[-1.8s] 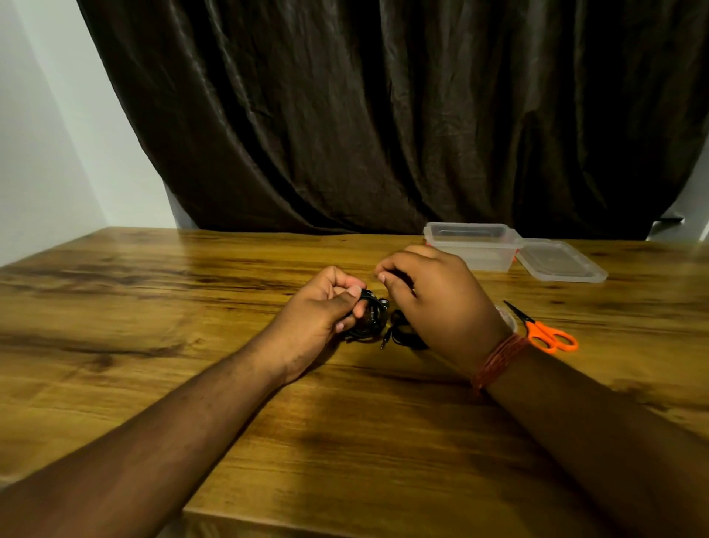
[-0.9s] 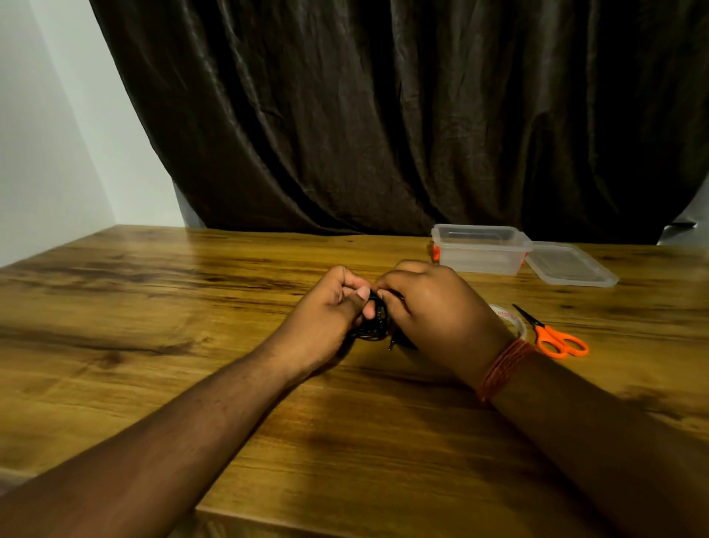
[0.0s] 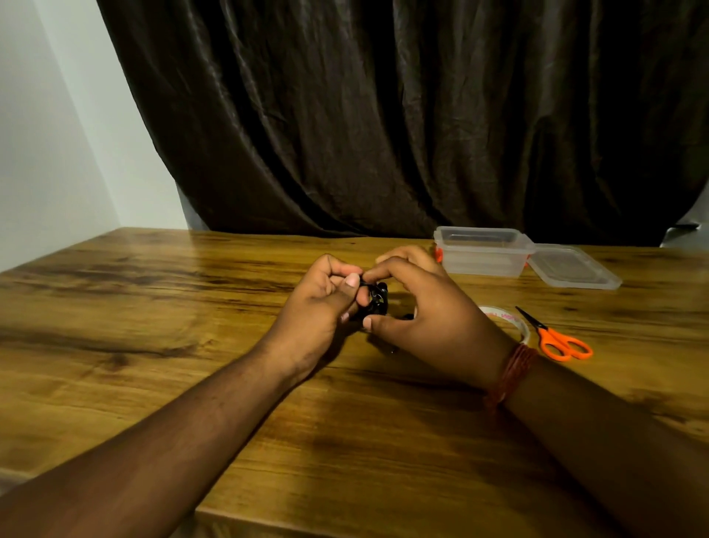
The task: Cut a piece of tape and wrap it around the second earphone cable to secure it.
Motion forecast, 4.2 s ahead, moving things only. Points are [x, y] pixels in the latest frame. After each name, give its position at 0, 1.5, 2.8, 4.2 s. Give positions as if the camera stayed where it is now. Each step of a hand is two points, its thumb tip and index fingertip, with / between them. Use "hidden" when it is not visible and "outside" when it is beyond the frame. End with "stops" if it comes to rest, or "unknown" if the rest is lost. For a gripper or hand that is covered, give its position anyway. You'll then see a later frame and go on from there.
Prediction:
black and silver earphone bundle: [374, 302] [378, 305] [379, 302] [386, 312]
left hand: [357, 276]/[362, 275] [369, 273]/[372, 289] [383, 305]/[375, 294] [384, 315]/[382, 305]
right hand: [365, 321]/[363, 281] [389, 302]/[384, 282] [387, 301]/[387, 266] [388, 312]/[374, 274]

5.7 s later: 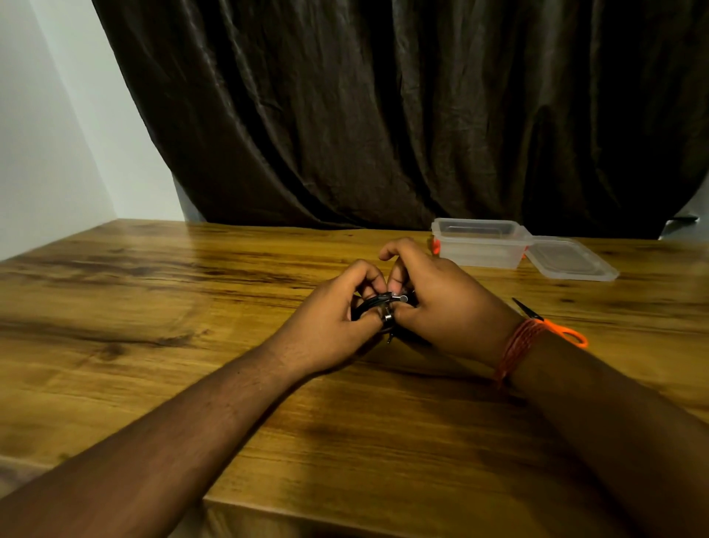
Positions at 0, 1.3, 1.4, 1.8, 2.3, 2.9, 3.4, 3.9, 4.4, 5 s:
black and silver earphone bundle: [384, 306] [389, 316] [390, 315] [387, 314] [379, 307] [378, 318] [373, 318] [360, 312] [354, 314] [350, 311]
left hand: [387, 313]/[388, 293] [382, 305]/[388, 296] [384, 307]/[388, 296] [387, 304]/[390, 297] [378, 286]/[371, 287] [378, 289]/[381, 289] [364, 288]/[375, 287] [351, 283]/[356, 284] [346, 289]/[353, 293] [329, 267]/[337, 272]
right hand: [386, 307]/[372, 254] [389, 294]/[380, 285] [392, 296]/[381, 282] [394, 287]/[387, 266] [387, 275]/[386, 247] [385, 288]/[372, 260] [382, 291]/[362, 274] [431, 246]/[414, 226] [429, 281]/[417, 276] [430, 272]/[432, 255]

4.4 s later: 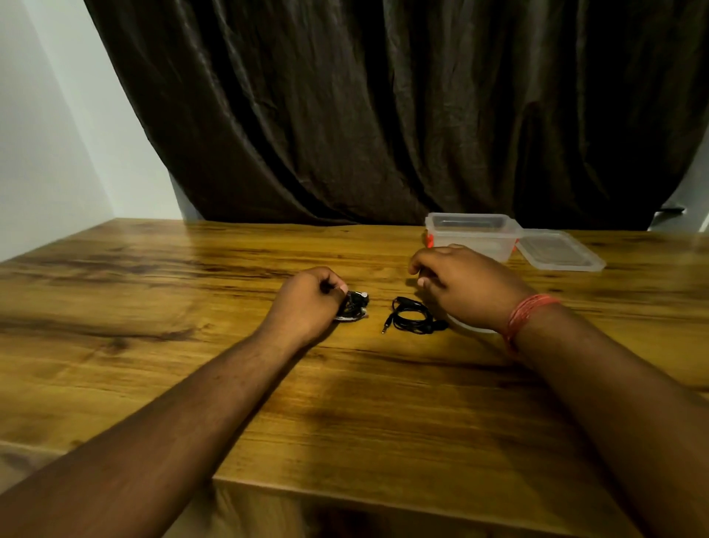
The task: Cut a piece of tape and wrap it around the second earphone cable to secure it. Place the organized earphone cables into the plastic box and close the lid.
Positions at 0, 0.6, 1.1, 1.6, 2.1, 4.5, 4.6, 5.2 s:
black and silver earphone bundle: [350, 306] [346, 304] [350, 320] [350, 320] hidden [457, 177] [455, 192] [452, 192]
left hand: [342, 283]/[349, 286] [325, 262]/[333, 267] [363, 345]/[336, 264] [396, 347]/[343, 242] [363, 270]/[331, 219] unknown
right hand: [422, 273]/[411, 269] [422, 265]/[425, 249] [418, 334]/[456, 253] [486, 351]/[555, 253] [419, 279]/[456, 230] [465, 210]/[457, 203] [464, 216]/[456, 208] [468, 229]/[459, 218]

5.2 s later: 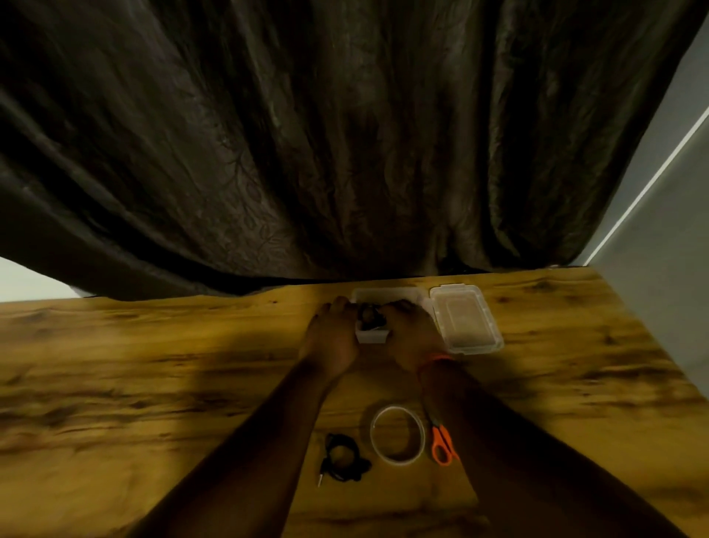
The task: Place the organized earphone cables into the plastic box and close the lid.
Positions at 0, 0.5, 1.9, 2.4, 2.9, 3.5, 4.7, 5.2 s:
black and silver earphone bundle: [371, 316] [321, 348] stops
coiled black earphone cable: [343, 458] [343, 458] [386, 362] [402, 310] [394, 312] [353, 349] stops
clear plastic box: [390, 311] [390, 311] [390, 311] [390, 311] [390, 311] [381, 320] [339, 351] [339, 351]
clear plastic lid: [465, 318] [465, 318] [465, 318] [465, 318] [465, 318] [465, 318] hidden [401, 304]
left hand: [351, 330]/[358, 307] [346, 438]/[341, 418] [368, 367]/[367, 348] [388, 307]/[388, 299] [390, 307]/[387, 304] [348, 331]/[350, 316] unknown
right hand: [390, 334]/[382, 309] [372, 431]/[367, 392] [413, 365]/[408, 359] unknown

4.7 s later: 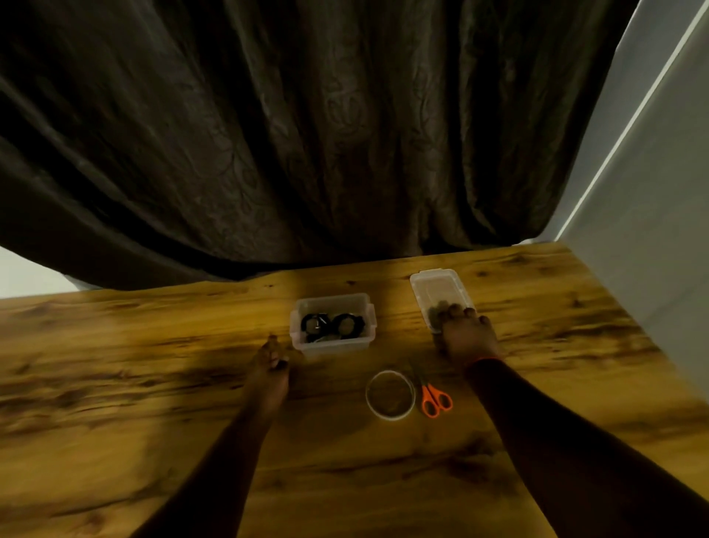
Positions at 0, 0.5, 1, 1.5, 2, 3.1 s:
clear plastic lid: hidden [387, 274] [316, 315] [332, 317] stops

